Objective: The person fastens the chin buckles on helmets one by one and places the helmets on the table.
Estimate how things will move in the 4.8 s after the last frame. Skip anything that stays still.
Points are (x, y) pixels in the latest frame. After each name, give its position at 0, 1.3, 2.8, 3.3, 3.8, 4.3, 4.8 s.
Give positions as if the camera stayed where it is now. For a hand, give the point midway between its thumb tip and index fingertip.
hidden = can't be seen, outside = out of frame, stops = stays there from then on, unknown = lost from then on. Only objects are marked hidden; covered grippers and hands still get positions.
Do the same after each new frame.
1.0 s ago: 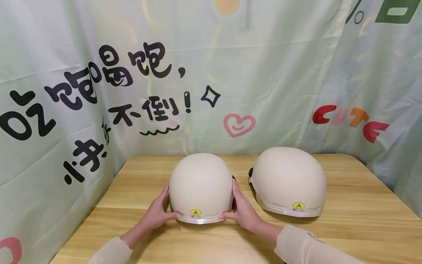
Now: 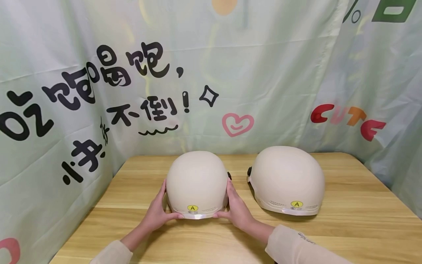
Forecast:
left hand: (177, 197) (174, 183) (241, 173) (260, 190) (270, 199) (270, 195) (268, 192)
right hand: (224, 197) (244, 175) (319, 165) (327, 181) (320, 194) (320, 195) (323, 193)

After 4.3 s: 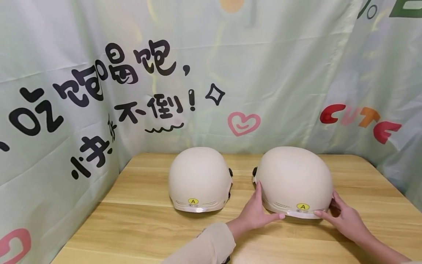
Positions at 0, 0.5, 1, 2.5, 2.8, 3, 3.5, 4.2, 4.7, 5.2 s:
cream helmet with yellow sticker and red buckle: (294, 182) (294, 178) (292, 171) (293, 161) (295, 161) (295, 160) (296, 159) stops
left hand: (276, 197) (274, 193) (268, 181) (272, 178) (272, 177) (271, 177) (273, 172) (269, 170) (266, 164) (267, 168)
right hand: (328, 199) (331, 196) (332, 186) (332, 169) (335, 174) (337, 174) (340, 172) (339, 160) (336, 163) (328, 171)

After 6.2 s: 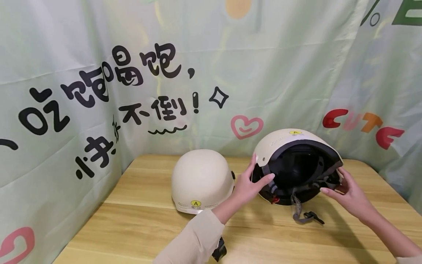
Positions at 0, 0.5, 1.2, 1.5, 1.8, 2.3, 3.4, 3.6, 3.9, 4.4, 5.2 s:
cream helmet with yellow sticker and red buckle: (295, 166) (293, 175) (291, 175) (291, 175) (289, 175) (289, 175) (290, 176) (289, 178) (288, 182) (288, 186) (287, 187)
left hand: (267, 164) (263, 166) (261, 170) (260, 171) (259, 172) (259, 172) (265, 168) (269, 171) (276, 179) (279, 189) (277, 205)
right hand: (333, 175) (333, 177) (329, 171) (327, 170) (327, 171) (326, 175) (327, 164) (323, 162) (320, 160) (319, 160) (316, 160)

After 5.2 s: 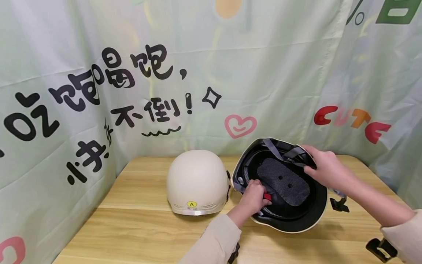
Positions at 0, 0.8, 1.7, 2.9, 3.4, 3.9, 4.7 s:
cream helmet with yellow sticker and red buckle: (280, 185) (283, 185) (286, 178) (280, 175) stops
left hand: (271, 203) (276, 192) (269, 165) (264, 163) (264, 165) stops
right hand: (308, 157) (311, 157) (322, 167) (317, 173) (320, 172) (323, 186) (315, 225)

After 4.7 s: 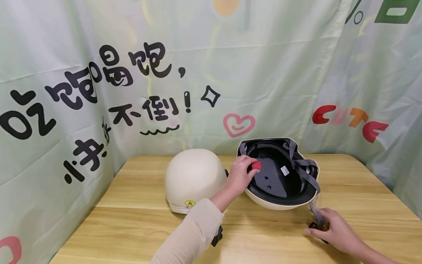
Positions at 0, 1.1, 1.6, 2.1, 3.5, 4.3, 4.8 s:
right hand: (313, 223) (321, 232) (333, 219) (349, 199) (315, 163) (298, 156) (279, 167)

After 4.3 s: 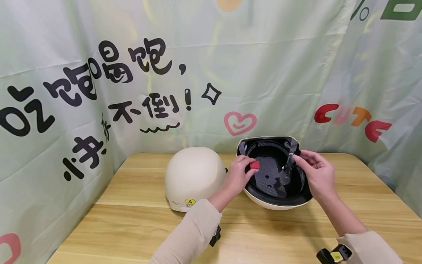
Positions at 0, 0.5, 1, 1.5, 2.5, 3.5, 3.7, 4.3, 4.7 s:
right hand: (300, 155) (280, 166) (273, 169) (270, 168) (272, 171) (270, 173) stops

